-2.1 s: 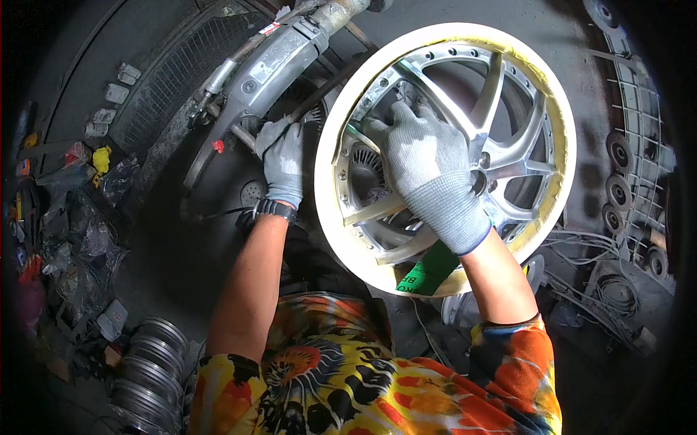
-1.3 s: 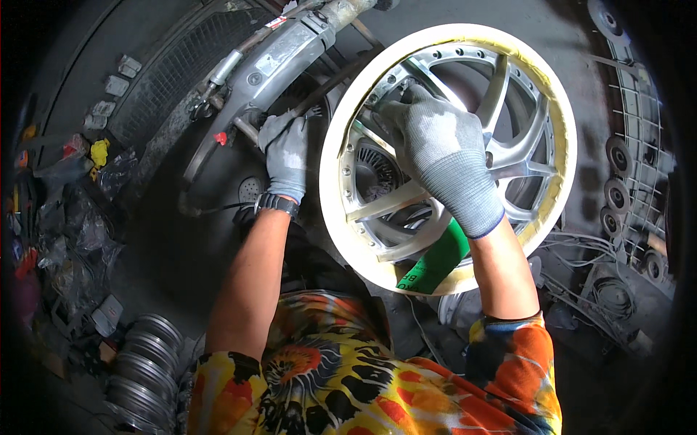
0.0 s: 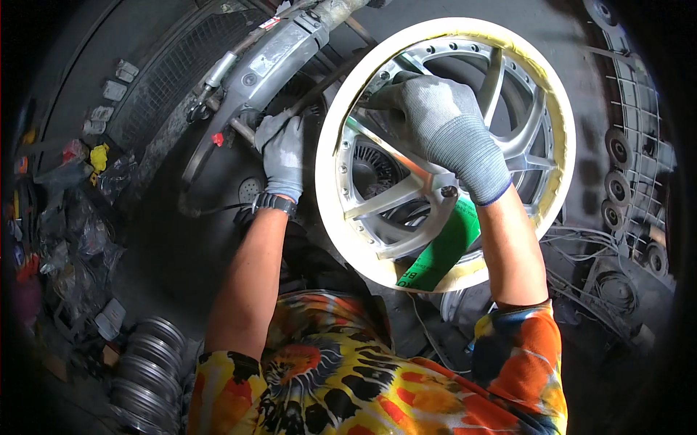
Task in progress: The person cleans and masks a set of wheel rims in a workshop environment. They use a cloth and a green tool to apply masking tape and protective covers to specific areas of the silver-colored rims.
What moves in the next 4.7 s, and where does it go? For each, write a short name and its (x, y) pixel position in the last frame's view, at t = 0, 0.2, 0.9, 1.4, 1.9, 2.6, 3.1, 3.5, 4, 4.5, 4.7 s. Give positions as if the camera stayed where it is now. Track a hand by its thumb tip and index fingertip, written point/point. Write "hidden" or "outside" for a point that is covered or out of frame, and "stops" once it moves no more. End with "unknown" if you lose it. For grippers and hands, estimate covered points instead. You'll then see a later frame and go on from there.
worn gray sanding pad: (366, 101) (370, 94) (369, 93) (367, 96) (369, 95) (372, 97) (377, 99) (381, 101) (381, 103) (377, 103) (376, 105)
right hand: (397, 108)/(394, 101) (393, 102)/(387, 94) (387, 108)/(386, 97) (389, 108)/(388, 100) (386, 110)/(388, 99) (389, 108)/(385, 96) (400, 113)/(399, 105) (394, 120)/(393, 106) stops

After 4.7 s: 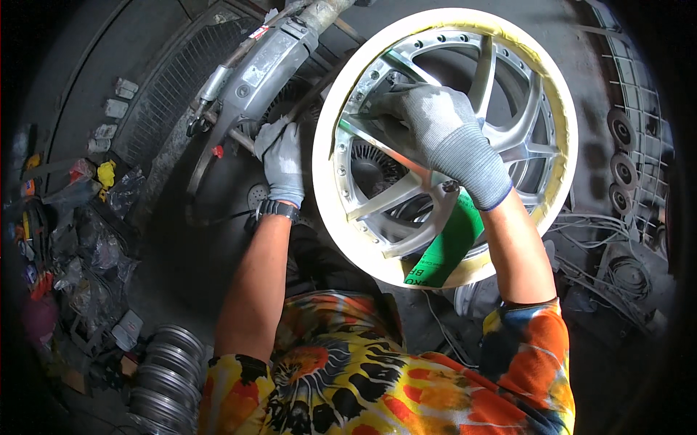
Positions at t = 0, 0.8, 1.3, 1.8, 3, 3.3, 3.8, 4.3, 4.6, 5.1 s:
worn gray sanding pad: (368, 105) (368, 104) (369, 108) (374, 106) (378, 107) (382, 108) (380, 102) (377, 101) (379, 101) (390, 89)
right hand: (384, 120)/(389, 108) (379, 123)/(380, 108) (383, 125)/(383, 114) (386, 127)/(386, 110) (390, 121)/(386, 107) (390, 122)/(392, 115) (387, 123)/(386, 110) (387, 122)/(385, 109) (390, 116)/(391, 102) (393, 111)/(391, 90)

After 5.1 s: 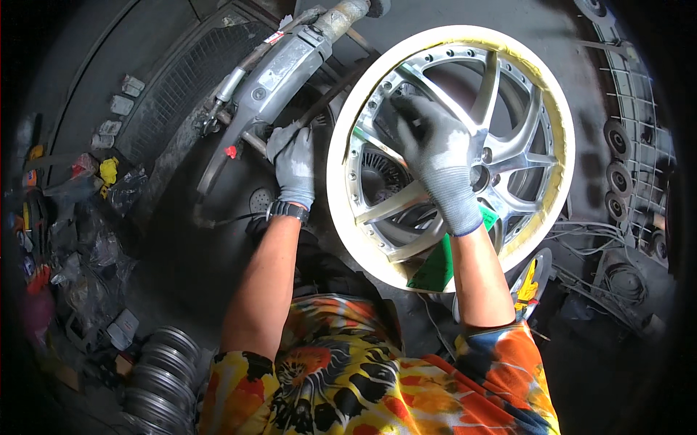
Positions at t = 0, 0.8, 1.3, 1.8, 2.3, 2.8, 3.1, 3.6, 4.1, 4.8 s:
worn gray sanding pad: (401, 99) (401, 93) (396, 102) (403, 111) (392, 112) (390, 113) (388, 117) (393, 113) (401, 103) (408, 97)
right hand: (403, 120)/(402, 100) (409, 106)/(409, 85) (407, 118)/(398, 104) (410, 126)/(399, 114) (398, 129)/(391, 117) (404, 131)/(398, 116) (399, 132)/(391, 118) (403, 133)/(397, 115) (409, 120)/(406, 106) (420, 110)/(419, 95)

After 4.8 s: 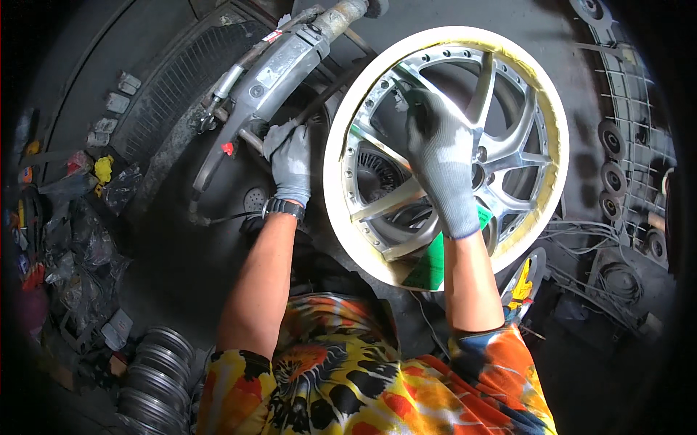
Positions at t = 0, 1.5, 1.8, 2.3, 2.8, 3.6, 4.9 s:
small silver air tool: (229, 84) (229, 84) (226, 88) (190, 104) (94, 123) (397, 162) (424, 133)
left hand: (303, 129)/(302, 127) (164, 180)/(158, 177) (200, 116)/(180, 115) (191, 133)/(180, 133) (114, 224)/(110, 208) (365, 89)/(345, 86) (372, 90)/(354, 89)
right hand: (416, 109)/(416, 94) (513, 298)/(515, 300) (521, 302)/(523, 301) (354, 291)/(374, 266) (120, 253)/(151, 173) (403, 145)/(412, 139) (428, 121)/(437, 117)

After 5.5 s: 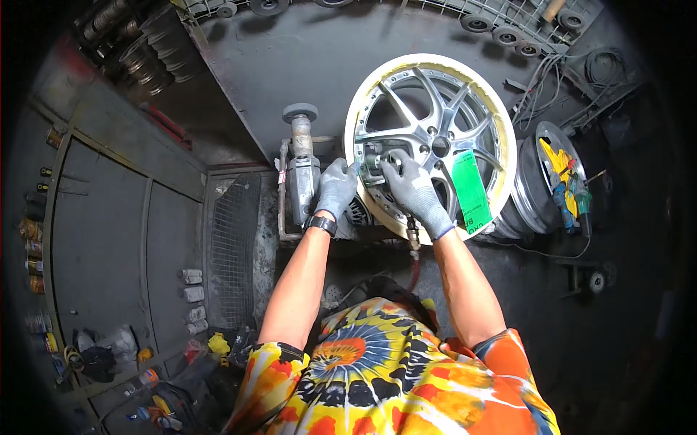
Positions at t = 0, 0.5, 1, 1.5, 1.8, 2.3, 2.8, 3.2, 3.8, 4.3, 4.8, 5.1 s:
small silver air tool: (392, 172) (395, 178) (394, 170) (398, 177) (394, 179) (277, 242) (262, 257) (283, 213) (288, 219) stops
small red scrap: (318, 248) (318, 248) (318, 248) (318, 248) (318, 248) (318, 248) (318, 248) (318, 248) (318, 248) (369, 261) (415, 272) (459, 271)
left hand: (356, 160)/(347, 169) (356, 162)/(347, 170) (355, 162)/(347, 170) (356, 162)/(347, 170) (357, 161)/(348, 168) (284, 266)/(285, 258) (272, 280)/(281, 276) (294, 244)/(289, 242) (295, 245)/(287, 240) (290, 299)/(281, 291) (285, 291)/(282, 285) (379, 284)/(380, 270)
right hand: (384, 162)/(389, 154) (386, 170)/(392, 164) (386, 159)/(391, 153) (390, 168)/(396, 161) (386, 170)/(391, 161) (293, 249)/(294, 224) (281, 293)/(276, 257) (366, 289)/(367, 273) (322, 251)/(329, 243) (308, 243)/(313, 243) (422, 264)/(418, 266) (468, 275)/(468, 260)

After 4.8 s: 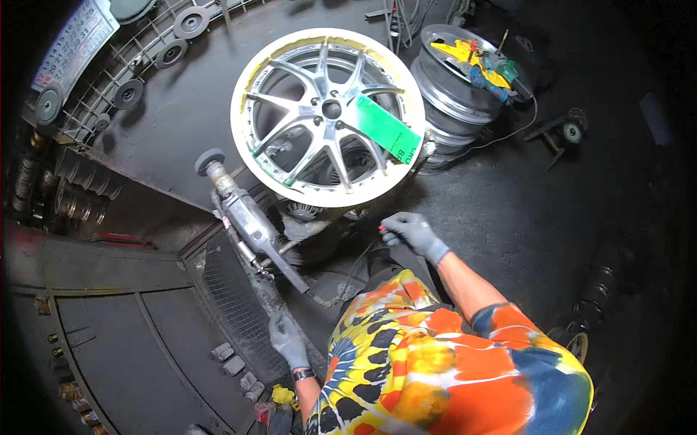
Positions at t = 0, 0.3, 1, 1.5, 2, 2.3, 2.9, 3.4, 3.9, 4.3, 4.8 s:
small red scrap: (382, 229) (412, 201) (547, 135) hidden hidden hidden hidden hidden hidden hidden hidden
gray sandpaper strip: hidden hidden hidden (408, 156) (403, 185) (394, 183) (330, 202) (347, 205) (388, 154) hidden hidden
left hand: (286, 315)/(282, 311) (340, 260)/(335, 248) (407, 171)/(405, 171) (379, 137)/(381, 120) (391, 181)/(391, 180) (379, 185)/(380, 183) (318, 216)/(311, 197) (337, 206)/(338, 201) (356, 173)/(352, 165) (360, 155)/(353, 158) (374, 143)/(352, 154)
right hand: (383, 219)/(381, 222) (420, 202)/(413, 187) (529, 173)/(532, 169) (442, 147)/(430, 147) (416, 181)/(412, 181) (406, 183)/(402, 180) (342, 201)/(337, 200) (358, 203)/(355, 199) (404, 148)/(401, 145) (497, 69)/(496, 68) (484, 86)/(488, 74)

